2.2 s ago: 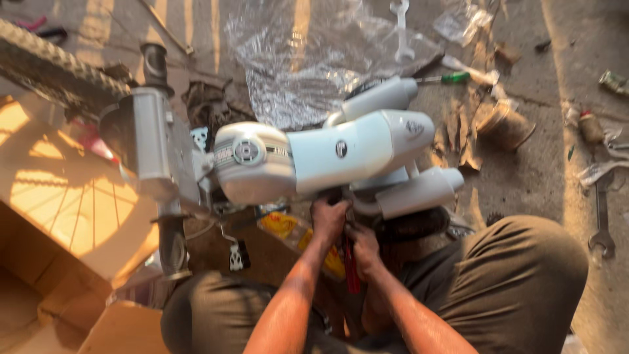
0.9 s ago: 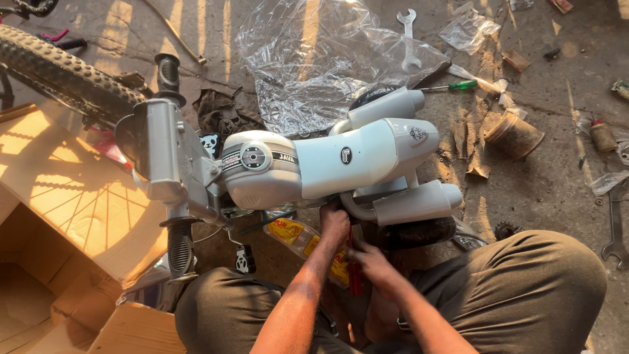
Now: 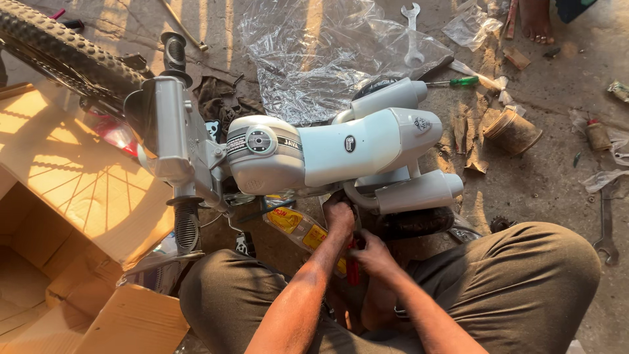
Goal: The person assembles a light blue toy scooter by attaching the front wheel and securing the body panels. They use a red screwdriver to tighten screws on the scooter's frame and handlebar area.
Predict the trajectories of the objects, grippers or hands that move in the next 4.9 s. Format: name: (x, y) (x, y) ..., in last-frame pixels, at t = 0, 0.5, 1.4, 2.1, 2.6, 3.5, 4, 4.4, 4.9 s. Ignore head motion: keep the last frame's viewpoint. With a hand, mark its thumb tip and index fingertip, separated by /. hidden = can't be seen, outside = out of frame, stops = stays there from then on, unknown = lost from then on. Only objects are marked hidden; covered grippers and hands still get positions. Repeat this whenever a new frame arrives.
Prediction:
red screwdriver: (353, 258) (351, 257) (350, 260) (363, 254) (360, 256) (367, 258) (376, 245) (358, 244) (351, 233)
left hand: (346, 200)/(350, 189) (344, 195)/(351, 183) (344, 191)/(348, 182) (344, 182)/(351, 182) (343, 179)/(349, 178) (341, 177)/(348, 175) (336, 185)/(340, 184) (337, 187)/(337, 184) (329, 177)/(324, 172)
right hand: (347, 252)/(350, 234) (349, 249)/(347, 232) (346, 249)/(348, 233) (355, 231)/(347, 232) (350, 234)/(346, 233) (358, 242)/(355, 245) (368, 234)/(365, 234) (353, 228)/(348, 235) (345, 217)/(339, 221)

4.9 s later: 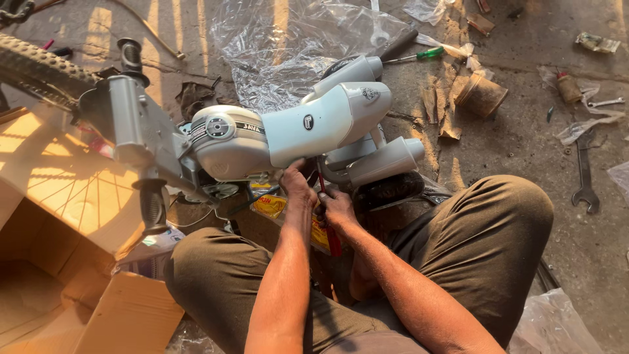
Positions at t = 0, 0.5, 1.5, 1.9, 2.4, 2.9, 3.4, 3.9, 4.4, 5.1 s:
red screwdriver: (327, 208) (326, 210) (318, 206) (318, 201) (311, 215) (324, 220) stops
light blue toy scooter: (269, 141) (266, 137) (265, 132) (266, 128) (264, 143) (272, 148) stops
left hand: (302, 159)/(298, 156) (295, 141)/(285, 142) (295, 131)/(292, 134) (299, 132)/(292, 135) (297, 178)/(300, 194) (315, 220)/(331, 234) (320, 222)/(327, 233) (325, 223)/(330, 233) (330, 219)/(331, 226) (332, 222)/(332, 224)
right hand: (320, 194)/(315, 199) (317, 195)/(312, 199) (315, 184)/(307, 185) (313, 181)/(309, 187) (311, 189)/(304, 190) (315, 188)/(315, 192) (311, 196)/(315, 195) (314, 198)/(316, 197) (313, 196)/(314, 196) (316, 193)/(315, 195)

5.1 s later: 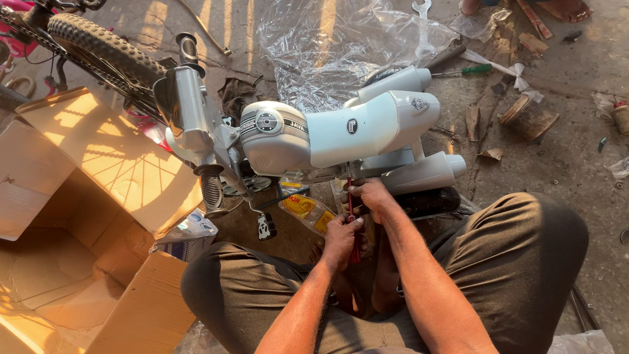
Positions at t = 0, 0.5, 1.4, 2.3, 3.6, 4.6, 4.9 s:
red screwdriver: (351, 214) (353, 217) (361, 219) (349, 229) stops
left hand: (361, 217)/(361, 219) (345, 203)/(346, 201) (346, 163)/(345, 159) (335, 172)/(339, 169) (336, 175)/(340, 174) (342, 173)/(344, 165) (347, 174)/(350, 165)
right hand: (347, 187)/(345, 190) (343, 190)/(347, 190) (350, 198)/(356, 193) (359, 180)/(361, 169) (364, 173)/(364, 168) (361, 188)/(364, 184) (360, 186)/(362, 185)

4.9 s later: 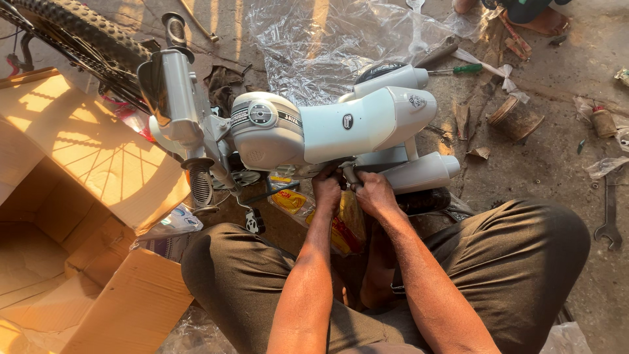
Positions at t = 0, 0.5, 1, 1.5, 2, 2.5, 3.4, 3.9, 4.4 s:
left hand: (340, 171)/(343, 162) (339, 161)/(343, 161) (342, 162)/(347, 162) (342, 162)/(340, 161) (330, 161)/(346, 158) (334, 159)/(347, 158) (337, 165)/(342, 160) (339, 164)/(340, 162) (331, 163)/(333, 159)
right hand: (354, 184)/(356, 183) (353, 183)/(355, 182) (356, 182)/(358, 182) (354, 180)/(353, 174) (350, 178)/(350, 179) (350, 177)/(350, 175) (348, 178)/(350, 167) (347, 173)/(349, 167) (350, 182)/(350, 169)

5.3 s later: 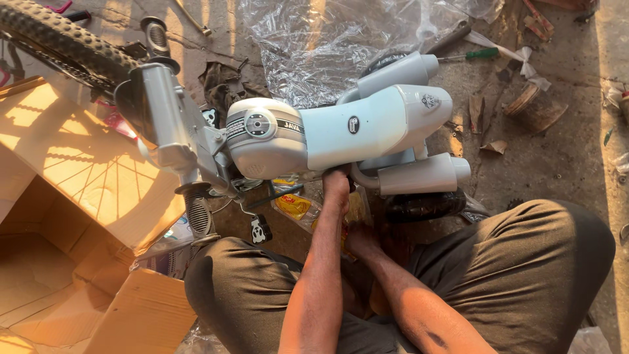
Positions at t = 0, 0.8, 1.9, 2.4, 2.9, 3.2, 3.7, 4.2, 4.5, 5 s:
red screwdriver: hidden (374, 223) (366, 217) (370, 217) (361, 214) (363, 211) (361, 214) (364, 229) (358, 229) (356, 224)
light blue toy scooter: (307, 140) (291, 134) (295, 132) (293, 133) (294, 134) (294, 137) (298, 135) (308, 139) stops
left hand: (344, 167)/(347, 163) (331, 167)/(337, 167) (337, 155)/(341, 159) (336, 155)/(339, 158) (336, 158)/(340, 161) (338, 161)/(338, 161) (340, 158)/(342, 162) (349, 189)/(353, 190) (354, 187)/(352, 186) (360, 191)/(359, 196)
right hand: (346, 233)/(352, 232) (361, 220)/(362, 220) (349, 217)/(349, 211) (351, 220)/(358, 209) (351, 211)/(350, 210) (350, 209)/(350, 210) (353, 200)/(352, 205) (352, 199)/(351, 201) (350, 202)/(349, 203) (355, 204)/(351, 205)

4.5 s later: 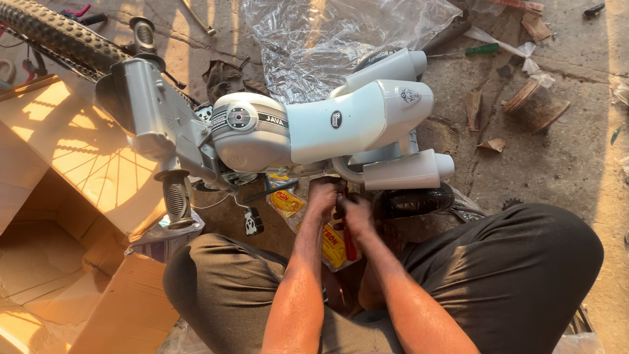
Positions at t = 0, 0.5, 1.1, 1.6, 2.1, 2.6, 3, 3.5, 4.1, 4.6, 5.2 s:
red screwdriver: (344, 222) (344, 218) (344, 216) (347, 215) (353, 218) (346, 228) (349, 219) (350, 211) (348, 209) (336, 204) (345, 207)
left hand: (344, 181)/(343, 181) (350, 187)/(350, 192) (348, 186)/(353, 188) (356, 186)/(352, 190) (354, 183)/(353, 191) (332, 179)/(336, 173) (325, 180)/(331, 175) (308, 168)/(315, 172) (304, 172)/(306, 171) (282, 156)/(294, 164) (277, 153)/(290, 159)
right hand: (339, 197)/(339, 198) (344, 199)/(341, 200) (347, 201)/(341, 206) (351, 200)/(343, 208) (360, 196)/(350, 206) (338, 224)/(338, 226) (335, 226)/(337, 218) (334, 217)/(336, 211) (332, 217)/(334, 211) (329, 228)/(336, 203) (355, 231)/(358, 206)

